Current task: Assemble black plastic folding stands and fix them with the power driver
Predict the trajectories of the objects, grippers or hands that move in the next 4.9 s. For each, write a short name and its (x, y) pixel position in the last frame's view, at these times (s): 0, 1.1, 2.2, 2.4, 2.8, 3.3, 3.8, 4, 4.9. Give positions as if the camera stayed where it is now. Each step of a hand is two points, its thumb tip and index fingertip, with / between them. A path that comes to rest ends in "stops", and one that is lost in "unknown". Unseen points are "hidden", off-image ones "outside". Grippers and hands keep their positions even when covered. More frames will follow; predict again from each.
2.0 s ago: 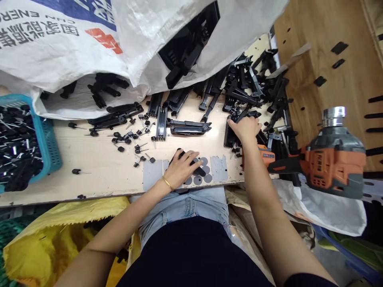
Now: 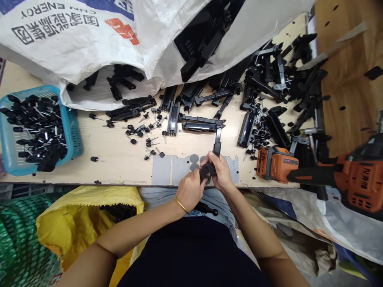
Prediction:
black plastic stand body with hinged leg: (204, 172) (200, 157) (190, 156) (191, 157) (192, 157) (191, 154) (187, 155) (184, 155) (184, 155)
black forked stand arm: (217, 147) (226, 160) (212, 161) (216, 159) (225, 158) (229, 156) (221, 157) stops
black-headed metal pin: hidden hidden (162, 148) (166, 154) hidden hidden hidden hidden hidden
left hand: (203, 178)/(202, 173) (197, 159)/(207, 152) (159, 148)/(163, 144) (164, 155)/(168, 153) (172, 156)/(176, 157) (174, 155)/(175, 151) (171, 162)/(160, 142) (183, 172)/(170, 153) (158, 158)/(160, 142)
right hand: (209, 151)/(204, 162) (249, 140)/(246, 145) (216, 154)/(214, 151) (215, 156)/(206, 155) (208, 158)/(202, 154) (214, 162)/(205, 153) (196, 167)/(187, 154) (185, 161)/(170, 153) (203, 160)/(194, 148)

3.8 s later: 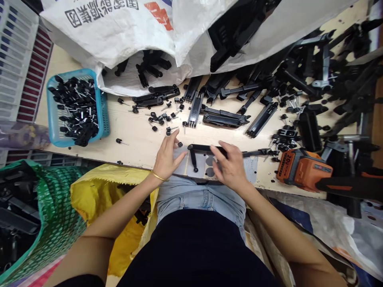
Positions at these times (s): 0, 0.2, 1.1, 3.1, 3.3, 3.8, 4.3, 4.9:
black plastic stand body with hinged leg: (206, 148) (202, 148) (205, 147) (233, 185) (226, 150) (228, 133) (231, 123) (230, 122)
black forked stand arm: (247, 154) (247, 154) (242, 152) (254, 187) (244, 155) hidden hidden hidden
black plastic stand body: (262, 120) (262, 120) (262, 120) (262, 120) (262, 120) (266, 118) (274, 128) (285, 132)
left hand: (189, 153)/(182, 132) (199, 164)/(188, 145) (180, 146)/(182, 132) (248, 202)/(251, 170) (238, 162)/(242, 148) (239, 141)/(241, 116) (244, 129)/(244, 104) (212, 126)/(212, 114)
right hand: (214, 161)/(208, 147) (203, 154)/(189, 144) (223, 155)/(217, 141) (255, 191)/(234, 185) (274, 161)/(261, 168) (263, 113)/(273, 118) (270, 132)/(277, 132) (281, 140)/(289, 133)

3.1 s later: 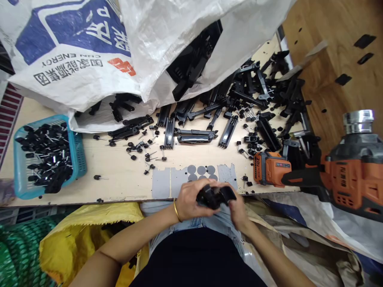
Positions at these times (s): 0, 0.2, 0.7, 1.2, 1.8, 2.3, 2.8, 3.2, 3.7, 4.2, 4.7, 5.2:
black plastic stand body with hinged leg: (208, 197) (201, 163) (201, 147) (202, 137) (198, 138) stops
black forked stand arm: (227, 195) (218, 164) hidden hidden hidden hidden hidden hidden hidden hidden hidden hidden
black plastic stand body: (228, 132) (228, 132) (229, 128) (234, 137) (245, 137) (239, 140) (215, 162) (208, 167) (208, 157) (210, 167) stops
short black stand leg: hidden hidden hidden hidden hidden hidden (135, 114) (182, 178) (187, 165) (193, 167) (194, 167) (197, 163)
left hand: (221, 212)/(215, 181) (214, 172)/(214, 158) (212, 152)/(208, 130) (213, 140)/(207, 120) (182, 144)/(181, 134) (144, 134)/(144, 129) (140, 112)/(135, 114) (181, 175)/(183, 175) (189, 170)/(185, 161) (191, 164)/(193, 161) (198, 167)/(197, 160) (198, 164)/(198, 157)
right hand: (228, 198)/(214, 195) (243, 164)/(237, 172) (226, 124)/(236, 126) (232, 140)/(238, 139) (245, 145)/(249, 137) (234, 146)/(242, 134) (212, 168)/(216, 159) (210, 173)/(210, 168) (216, 157)/(225, 142) (208, 172)/(210, 160) (207, 168)/(205, 157) (206, 168)/(203, 157)

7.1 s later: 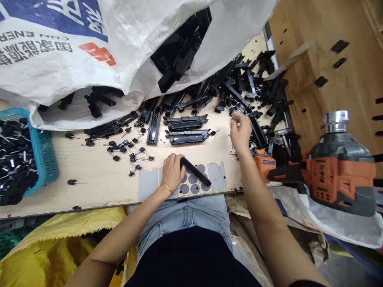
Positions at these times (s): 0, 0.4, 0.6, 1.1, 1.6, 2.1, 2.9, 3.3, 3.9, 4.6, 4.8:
black plastic stand body: (196, 171) (197, 171) (188, 164) (195, 165) (193, 177) (193, 187) (194, 189) (196, 188) (188, 171) (185, 162) (182, 161)
short black stand leg: (180, 173) (174, 183) (171, 186) (187, 193) (196, 213) hidden hidden hidden hidden (171, 181) (170, 179)
black forked stand arm: (238, 96) (232, 96) (218, 150) (211, 158) (215, 156) (207, 161) (205, 164) (209, 165) (212, 174) (202, 165) (202, 165)
left hand: (182, 164)/(184, 157) (191, 169)/(198, 166) (182, 166)/(182, 164) (192, 168)/(192, 163) (196, 183)/(196, 173) (193, 195)/(193, 184) (192, 199)/(193, 187) (190, 197)/(193, 184) (186, 170)/(193, 163) (187, 161)/(191, 158) (184, 162)/(193, 156)
right hand: (233, 120)/(230, 115) (241, 108)/(239, 105) (231, 143)/(223, 143) (203, 165)/(213, 170) (206, 154)/(201, 162) (201, 163)/(196, 175) (199, 166)/(200, 177) (204, 166)/(203, 177) (200, 179)/(201, 168) (220, 149)/(221, 138) (236, 130)/(234, 128)

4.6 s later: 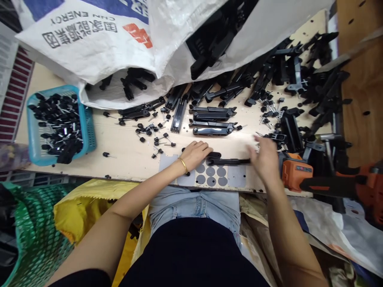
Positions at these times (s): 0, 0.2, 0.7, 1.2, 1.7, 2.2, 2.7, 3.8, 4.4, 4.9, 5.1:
black plastic stand body: (205, 155) (202, 153) (201, 152) (201, 152) (203, 154) (201, 153) (198, 151) (195, 148) (203, 152) (203, 160) (202, 178)
short black stand leg: (187, 171) (187, 169) (187, 164) (187, 164) (186, 167) (184, 165) (184, 163) (187, 152) (190, 162) (187, 177) hidden
black forked stand arm: (232, 162) (232, 162) (232, 162) (230, 156) (235, 159) (231, 161) (232, 163) (225, 163) (234, 162) (232, 171) (227, 189)
black-headed metal pin: hidden hidden (163, 137) (179, 149) hidden hidden hidden hidden hidden hidden hidden
black-headed metal pin: hidden (257, 130) (244, 143) (218, 149) hidden hidden hidden hidden hidden hidden hidden
left hand: (206, 154)/(211, 152) (205, 154)/(214, 149) (164, 135)/(167, 133) (182, 149)/(182, 146) (184, 151)/(189, 149) (183, 151)/(185, 149) (187, 154)/(177, 133) (189, 160)/(178, 140) (186, 151)/(187, 147) (192, 174)/(209, 157) (193, 181)/(207, 169)
right hand: (244, 147)/(247, 136) (266, 129)/(263, 126) (244, 145)/(240, 137) (223, 153)/(214, 147) (218, 160)/(215, 149) (218, 166)/(217, 151) (222, 164)/(215, 153) (195, 153)/(184, 138) (222, 165)/(222, 156) (221, 171)/(221, 165) (217, 192)/(217, 184)

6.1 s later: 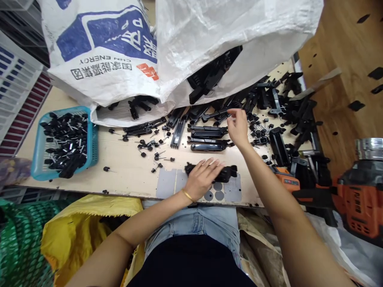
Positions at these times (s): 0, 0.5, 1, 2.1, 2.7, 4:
black plastic stand body: (209, 171) (209, 157) (205, 159) stops
black plastic stand body: (178, 132) (178, 132) (178, 132) (207, 177) (207, 181) (207, 185)
short black stand leg: hidden hidden (161, 122) (186, 175) (196, 177) (199, 181)
left hand: (214, 175)/(224, 162) (217, 166)/(219, 152) (161, 128)/(163, 122) (190, 177)/(189, 168) (198, 180)/(198, 170) (198, 182)/(202, 174)
right hand: (228, 116)/(226, 113) (248, 107)/(247, 107) (248, 113)/(250, 106) (204, 183)/(209, 170) (204, 184)/(204, 172) (205, 189)/(204, 175)

